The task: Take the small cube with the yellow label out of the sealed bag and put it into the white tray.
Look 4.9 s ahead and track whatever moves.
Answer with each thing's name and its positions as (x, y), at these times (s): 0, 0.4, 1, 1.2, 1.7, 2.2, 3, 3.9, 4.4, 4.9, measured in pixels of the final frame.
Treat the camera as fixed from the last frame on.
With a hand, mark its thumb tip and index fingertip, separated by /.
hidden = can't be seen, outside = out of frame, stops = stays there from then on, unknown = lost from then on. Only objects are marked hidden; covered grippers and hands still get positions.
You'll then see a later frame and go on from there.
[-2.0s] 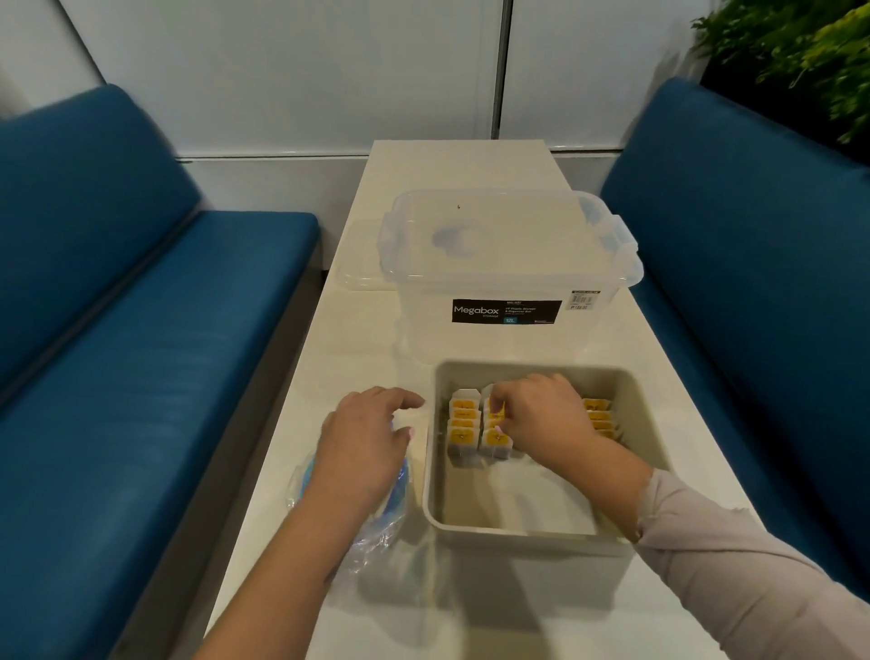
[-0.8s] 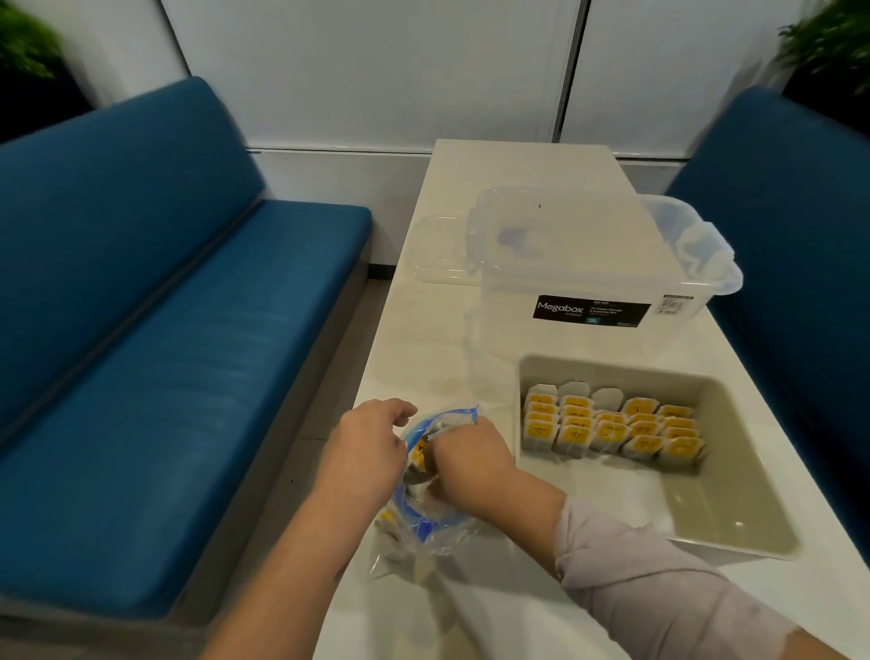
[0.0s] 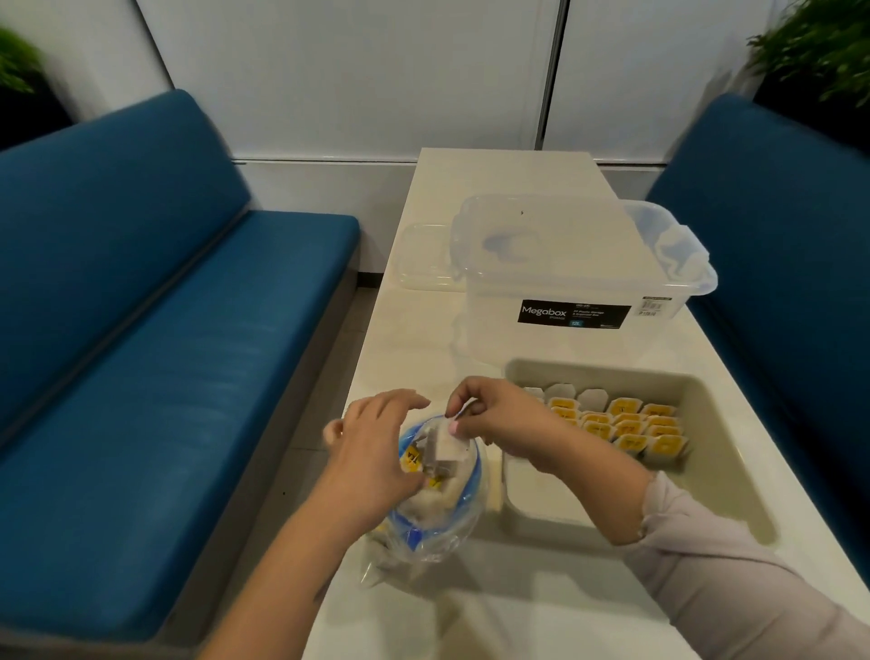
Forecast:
tea bag with yellow label: (446, 444) (429, 397) (497, 397) (531, 391) (580, 385) (591, 403) (601, 440) stops
left hand: (434, 462)/(430, 393) (432, 401)/(424, 395) (477, 397)/(480, 387) (525, 405)/(516, 378) (539, 393)/(553, 367) (556, 431)/(559, 401) (528, 443)/(537, 407) (440, 423)/(444, 382) (400, 431)/(412, 404) (389, 430)/(412, 405)
right hand: (452, 428)/(447, 417) (456, 399)/(449, 393) (502, 388)/(502, 381) (528, 378)/(527, 376) (573, 365)/(572, 369) (591, 391)/(591, 385) (598, 421)/(589, 422) (547, 397)/(543, 388) (436, 436)/(428, 444) (420, 487)/(422, 475)

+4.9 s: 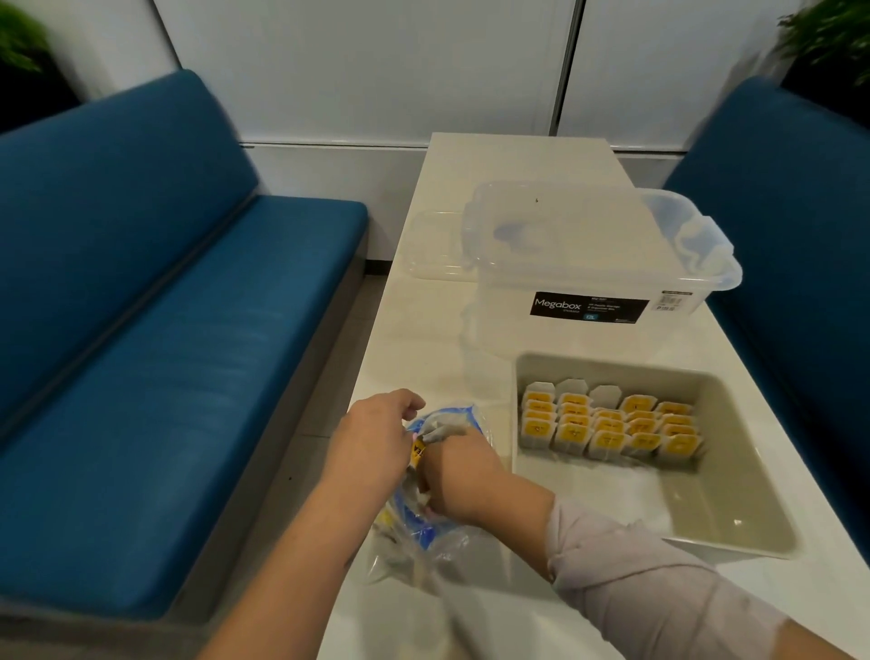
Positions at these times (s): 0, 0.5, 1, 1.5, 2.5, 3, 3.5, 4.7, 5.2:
tea bag with yellow label: hidden (452, 454) (480, 389) (512, 380) (562, 369) (553, 369) (555, 377) (538, 355) (579, 383)
tea bag with yellow label: hidden hidden hidden (484, 383) (508, 389) (494, 369) (495, 376) (492, 369) (531, 376)
left hand: (397, 423)/(420, 398) (415, 423)/(425, 396) (492, 398)/(494, 358) (524, 390)/(525, 373) (541, 367)/(546, 361) (545, 363)/(535, 355) (544, 371)/(538, 364) (555, 367)/(544, 352) (586, 421)/(568, 376)
right hand: (427, 481)/(429, 469) (441, 444)/(441, 437) (473, 365)/(496, 366) (513, 376)/(528, 387) (564, 372)/(572, 347) (565, 358)/(558, 341) (571, 359)/(573, 357) (547, 357)/(573, 356) (559, 374)/(558, 357)

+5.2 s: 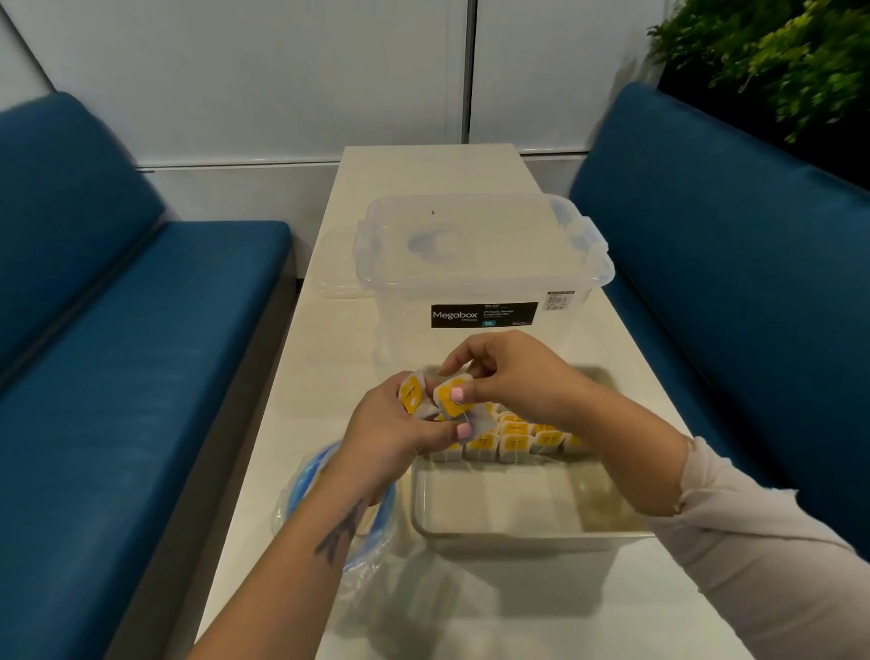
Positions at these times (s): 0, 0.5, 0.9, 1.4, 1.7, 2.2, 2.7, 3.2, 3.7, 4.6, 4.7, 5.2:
tea bag with yellow label: (455, 399) (486, 395) (549, 431) (547, 448) stops
tea bag with yellow label: (415, 396) (435, 394) (421, 411) (421, 415) (425, 415) (451, 414) (502, 402) (592, 437) (585, 451) stops
left hand: (470, 435)/(452, 391) (499, 429)/(465, 391) (430, 403)/(430, 393) (423, 403)/(432, 395) (429, 404)/(437, 394) (466, 412)/(473, 407) (498, 410)/(495, 401) (488, 439)/(497, 407) (468, 446)/(479, 415) (416, 434)/(435, 407) (389, 431)/(406, 401) (318, 480)/(304, 437)
right hand: (440, 391)/(438, 374) (486, 381)/(490, 376) (551, 415)/(546, 409) (546, 425)/(548, 424) (543, 429)/(546, 430) (500, 381)/(504, 380) (507, 391)/(513, 384) (597, 418)/(594, 415) (583, 422)/(581, 423) (572, 408)/(567, 397) (560, 402)/(555, 393) (385, 434)/(386, 420)

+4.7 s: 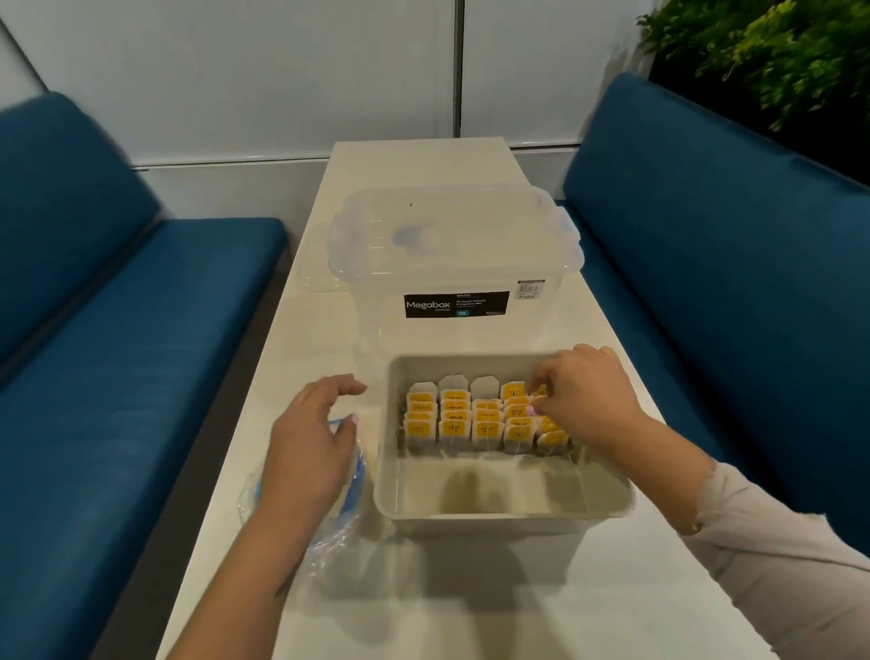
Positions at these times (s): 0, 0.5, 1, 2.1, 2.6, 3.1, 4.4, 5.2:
tea bag with yellow label: hidden hidden hidden hidden (294, 419) (318, 388) (400, 391) (416, 443)
tea bag with yellow label: hidden hidden hidden hidden (278, 438) (305, 421) (339, 431) (334, 433)
left hand: (354, 416)/(371, 387) (286, 465)/(274, 423) (260, 455)/(271, 432) (260, 454)/(271, 432) (257, 392)/(271, 397) (301, 413)/(322, 394) (331, 404)/(352, 384) (317, 422)/(324, 379)
right hand: (527, 388)/(524, 380) (351, 419)/(353, 406) (316, 501)/(324, 477) (299, 478)/(311, 477) (294, 402)/(289, 398) (326, 374)/(309, 372) (399, 376)/(395, 375) (414, 413)/(407, 413)

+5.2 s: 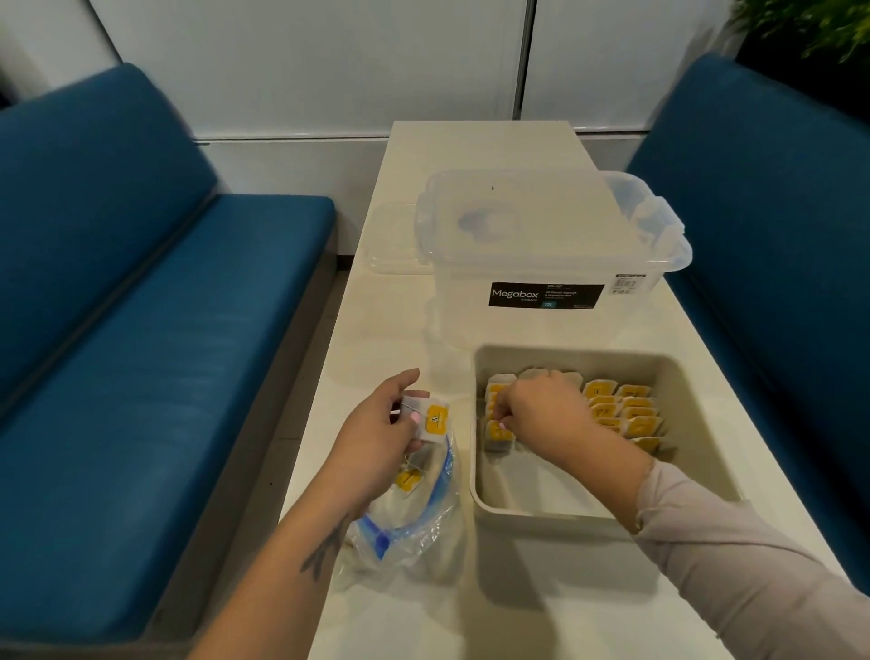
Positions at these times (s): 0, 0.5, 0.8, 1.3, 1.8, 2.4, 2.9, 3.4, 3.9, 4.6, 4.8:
tea bag with yellow label: (427, 419) (441, 401) (461, 388) (492, 377) (548, 420) (536, 438) (534, 440) (534, 440) (534, 440) hidden hidden
left hand: (412, 407)/(417, 363) (433, 401)/(426, 368) (449, 390)/(440, 366) (468, 378)/(472, 375) (486, 442)/(483, 395) (484, 444)/(483, 398) (458, 429)/(469, 396) (379, 452)/(365, 406) (351, 437)/(360, 408) (363, 435)/(365, 409) (373, 436)/(370, 408)
right hand: (500, 404)/(490, 404) (494, 395)/(493, 390) (471, 380)/(473, 378) (499, 369)/(501, 367) (558, 405)/(554, 399) (544, 411)/(536, 413) (532, 421)/(529, 405) (447, 398)/(449, 389) (400, 454)/(405, 456) (399, 444)/(397, 434) (405, 438)/(392, 410)

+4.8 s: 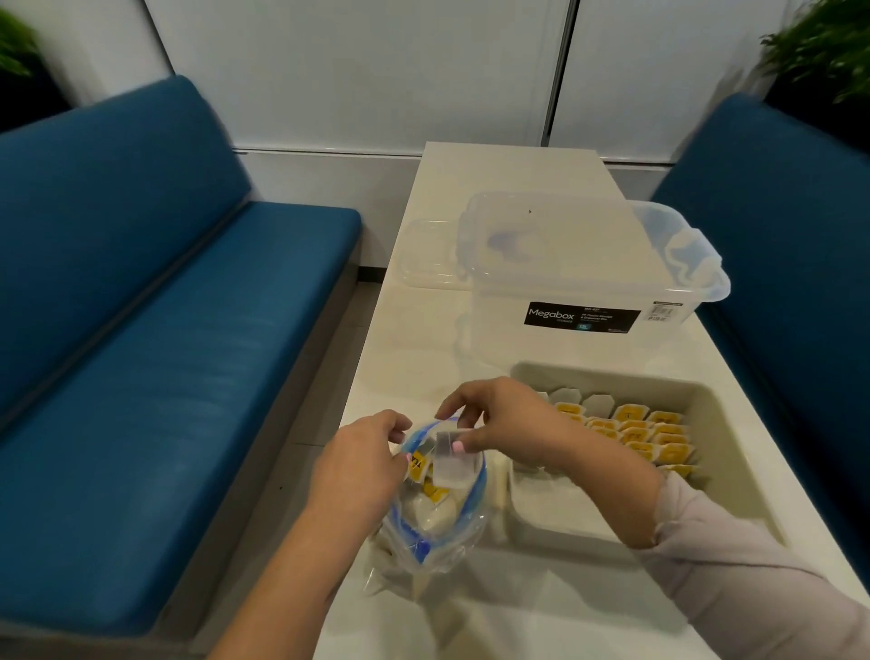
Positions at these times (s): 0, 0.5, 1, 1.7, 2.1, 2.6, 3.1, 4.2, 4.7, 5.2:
tea bag with yellow label: (450, 445) (442, 419) (441, 423) (465, 392) (477, 391) (471, 399) (486, 387) (524, 401) (608, 440) (604, 463)
tea bag with yellow label: hidden (442, 396) (447, 399) (426, 410) (432, 406) (424, 399) (423, 410) (468, 373) (496, 395) (491, 404)
left hand: (412, 443)/(409, 416) (432, 382)/(447, 387) (440, 381)/(451, 377) (440, 379)/(438, 378) (449, 387)/(441, 376) (458, 405)/(439, 380) (438, 374)/(428, 373) (514, 385)/(483, 345) (500, 385)/(500, 365) (497, 394)/(498, 372)
right hand: (446, 447)/(434, 418) (457, 410)/(431, 369) (452, 435)/(434, 374) (464, 394)/(462, 389) (476, 376)/(479, 369) (477, 380)/(467, 373) (483, 388)/(486, 384) (535, 396)/(537, 390) (619, 417)/(602, 414) (620, 436)/(600, 436)

